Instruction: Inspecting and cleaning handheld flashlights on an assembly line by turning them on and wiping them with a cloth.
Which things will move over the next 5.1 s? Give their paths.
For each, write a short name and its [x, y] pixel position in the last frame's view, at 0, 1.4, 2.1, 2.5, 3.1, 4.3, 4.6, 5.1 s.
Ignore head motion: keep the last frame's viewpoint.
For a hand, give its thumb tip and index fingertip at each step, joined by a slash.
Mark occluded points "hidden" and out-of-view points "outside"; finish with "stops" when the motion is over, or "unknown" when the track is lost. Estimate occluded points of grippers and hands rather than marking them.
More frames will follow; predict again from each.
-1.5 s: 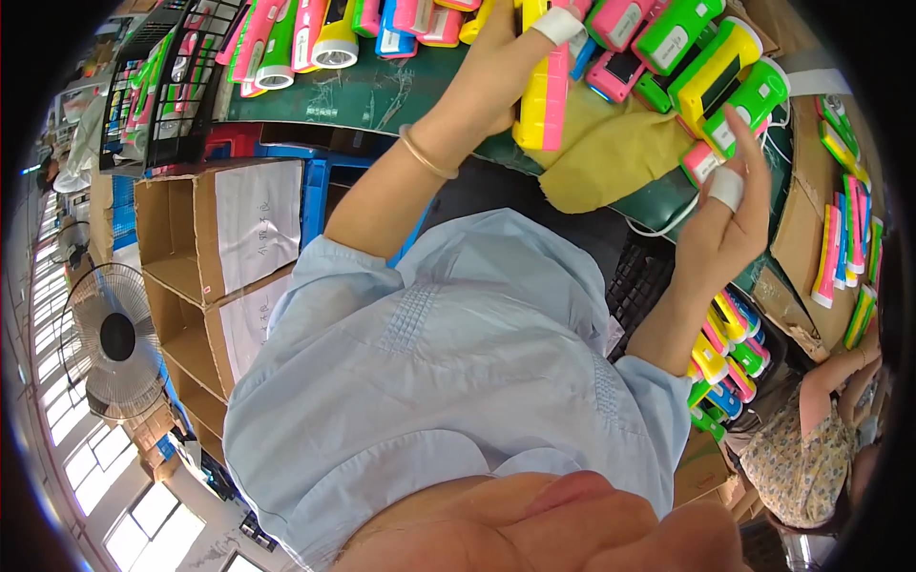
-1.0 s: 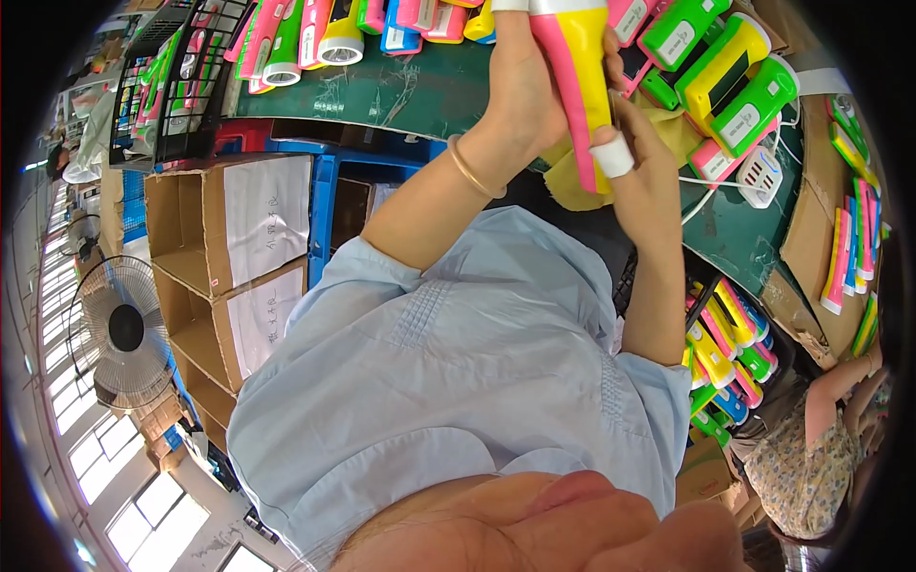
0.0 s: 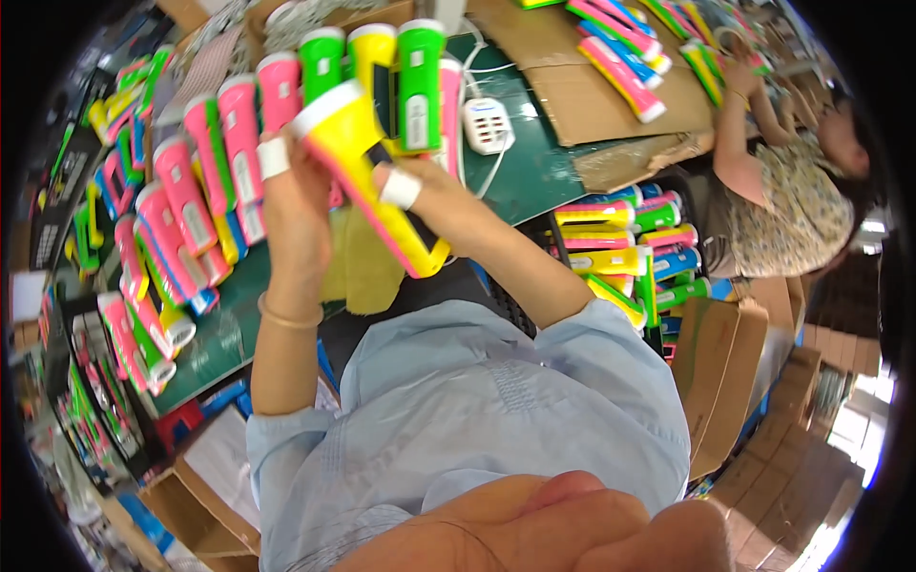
yellow and pink flashlight: [372, 179] [554, 26] stops
white USB charging cable: hidden [514, 184] [502, 184] [504, 183] [578, 145] [582, 168] stops
left hand: [262, 136]/[312, 111] [347, 246]/[350, 232] [350, 249]/[349, 238] [351, 249]/[350, 239] stops
right hand: [372, 171]/[356, 177] [449, 195]/[445, 165] [445, 199]/[438, 171] [446, 202]/[440, 173] [647, 86]/[637, 74] [674, 66]/[661, 60] [677, 64]/[662, 59] [685, 64]/[672, 60]

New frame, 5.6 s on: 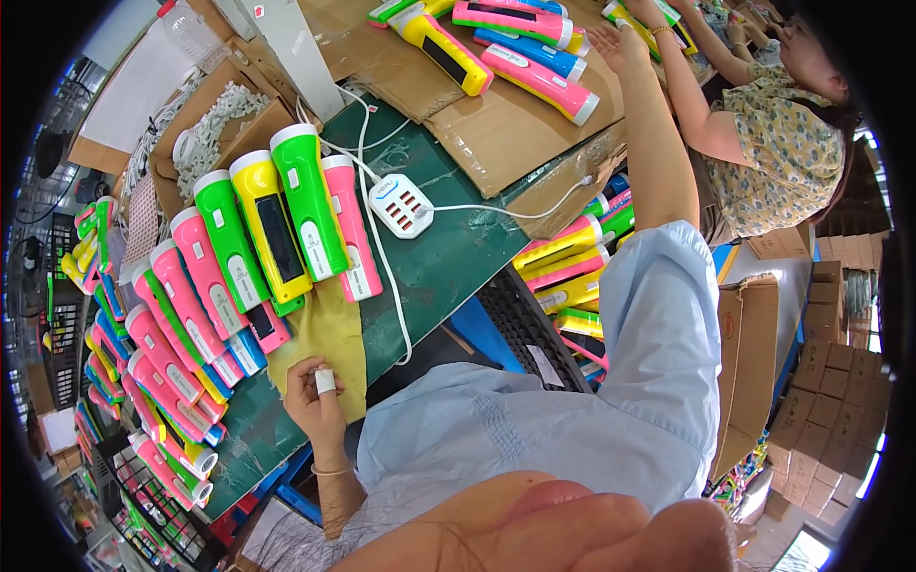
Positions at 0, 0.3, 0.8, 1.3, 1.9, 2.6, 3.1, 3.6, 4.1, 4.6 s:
green and pink flashlight: hidden hidden hidden hidden [694, 2] [694, 2] [694, 2] [694, 2] [670, 20] [240, 542]
right hand: [621, 26]/[602, 25] [619, 23]/[603, 23] [621, 27]/[602, 25] [621, 27]/[603, 25] [646, 29]/[669, 31] [631, 64]/[640, 60] [693, 71]/[719, 78] [675, 30]/[688, 17] [674, 54]/[676, 30] [285, 507]/[229, 497]

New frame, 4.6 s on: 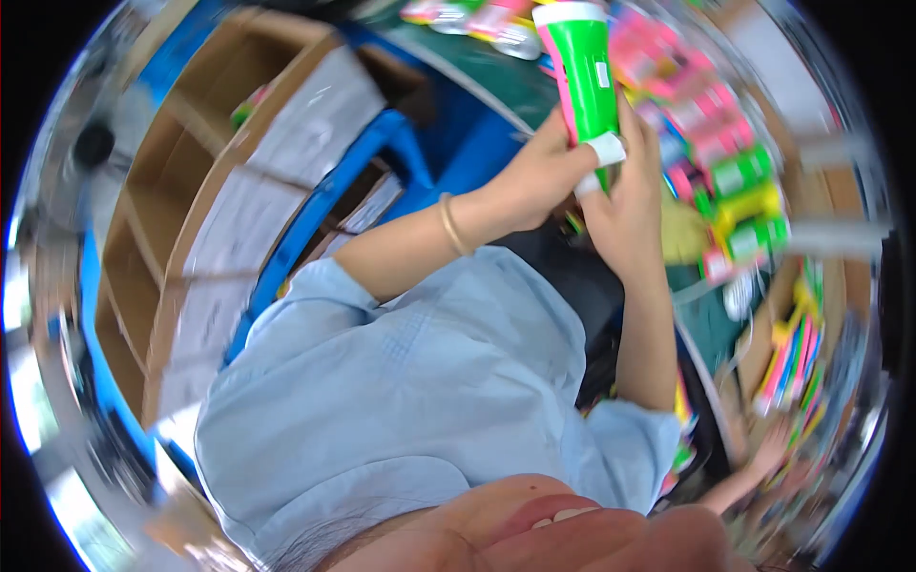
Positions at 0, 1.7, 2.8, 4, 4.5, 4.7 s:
blue and pink flashlight: hidden hidden [647, 208] [613, 208] [668, 238] [674, 223]
white USB charging cable: [728, 372] [728, 372] [728, 372] hidden [716, 309] [733, 307]
left hand: [615, 145]/[613, 106] outside [679, 184]/[676, 205] [642, 168]/[647, 197] [701, 208]/[700, 236] [699, 199]/[699, 210]
right hand: [584, 163]/[625, 105] [622, 245]/[628, 237] [691, 339]/[691, 330] [664, 256]/[676, 215] [665, 280]/[673, 261] [680, 272]/[681, 257]

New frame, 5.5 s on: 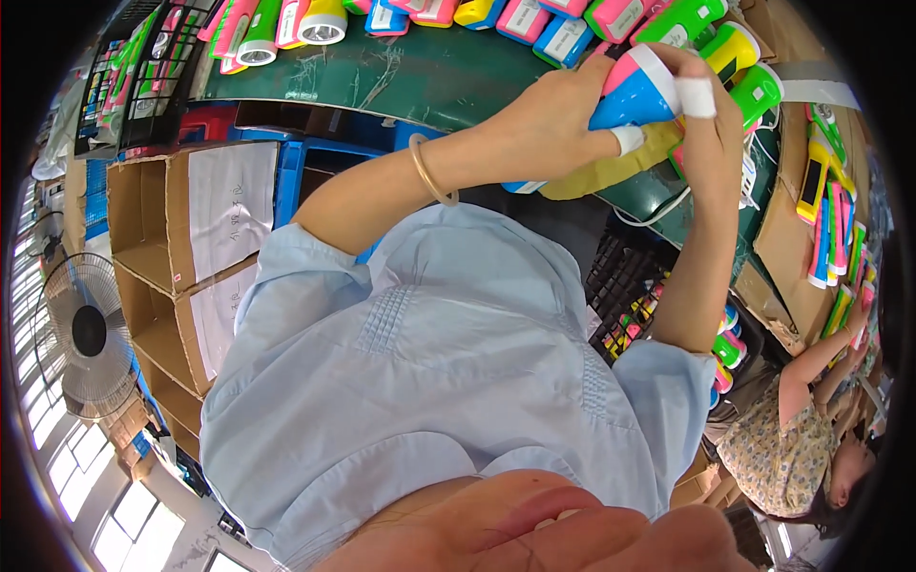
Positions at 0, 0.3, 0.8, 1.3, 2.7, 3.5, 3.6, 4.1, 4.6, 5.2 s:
blue and pink flashlight: [608, 117] [602, 139] [587, 157] [578, 116] [611, 130] [592, 108] [596, 109] [602, 114] [572, 133] [575, 143]
left hand: [632, 141]/[610, 78] [617, 165]/[601, 95] [610, 179]/[606, 141] [617, 76]/[622, 92] [615, 163]/[602, 96] [629, 75]/[633, 91] [637, 66]/[643, 87] [634, 51]/[652, 91] [589, 56]/[620, 102] [596, 73]/[639, 114]
right hand: [686, 67]/[659, 51] [635, 76]/[623, 77] [624, 95]/[610, 88] [632, 155]/[623, 143] [634, 82]/[626, 72] [632, 138]/[625, 126] [622, 149]/[620, 136] [616, 149]/[614, 130] stops

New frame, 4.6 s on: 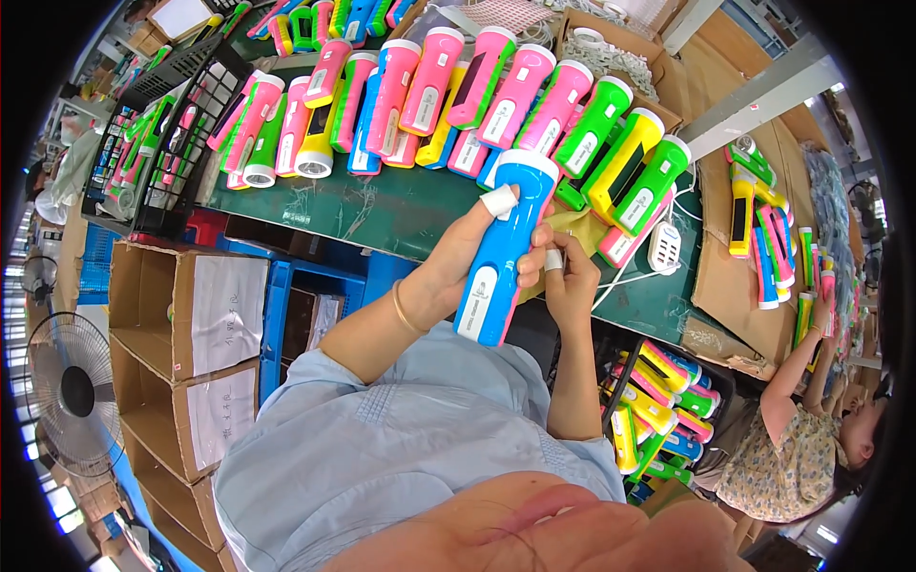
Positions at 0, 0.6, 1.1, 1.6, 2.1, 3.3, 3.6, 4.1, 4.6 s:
blue and pink flashlight: [504, 250] [508, 257] [508, 157] [517, 159] [508, 194] [486, 191] [491, 183] [495, 199] [532, 214]
white USB charging cable: [627, 280] [625, 284] hidden hidden hidden [576, 260] [613, 263] [567, 232] [585, 226]
left hand: [510, 186]/[539, 216] [516, 198]/[557, 221] [536, 122]/[495, 68] [504, 79]/[539, 92] [487, 115]/[533, 135] [435, 124]/[506, 135] [431, 140]/[521, 140] [518, 178]/[525, 172] [550, 229]/[541, 159]
right hand: [549, 250]/[549, 239] [548, 252]/[547, 240] [594, 219]/[587, 212] [575, 186]/[576, 171] [537, 238]/[531, 219] [504, 331]/[487, 316] [485, 235]/[532, 200] [562, 247]/[550, 254] [587, 243]/[578, 256]

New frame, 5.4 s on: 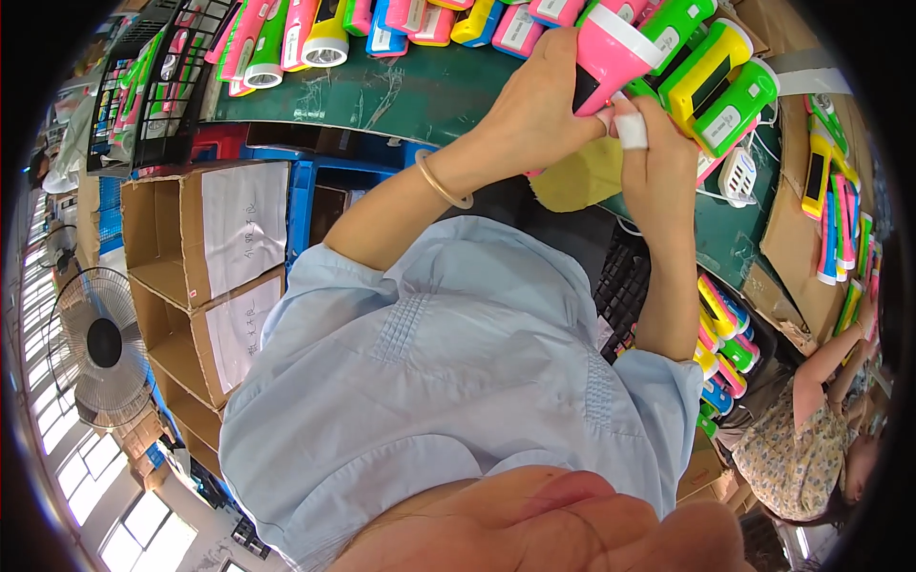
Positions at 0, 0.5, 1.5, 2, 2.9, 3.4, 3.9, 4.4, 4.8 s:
blue and pink flashlight: [598, 79] [578, 83] [659, 112] hidden hidden hidden hidden hidden hidden
pink and green flashlight: hidden hidden hidden hidden outside [571, 126] [600, 79] [599, 116] [603, 150]
white USB charging cable: [711, 193] [703, 187] [722, 200] hidden hidden [671, 176] [712, 218] [745, 215] hidden
left hand: [612, 122]/[582, 46] outside/[581, 7] outside/[667, 25] outside outside [591, 123]/[596, 92] [617, 25]/[635, 59] [633, 78]/[638, 91] [622, 176]/[615, 129]
right hand: [621, 113]/[623, 110] [583, 141]/[611, 114] [685, 126]/[631, 134] [861, 238]/[866, 251] [661, 125]/[645, 101] [581, 139]/[585, 125] [653, 184]/[657, 156] [694, 147]/[679, 115] [628, 78]/[614, 73]

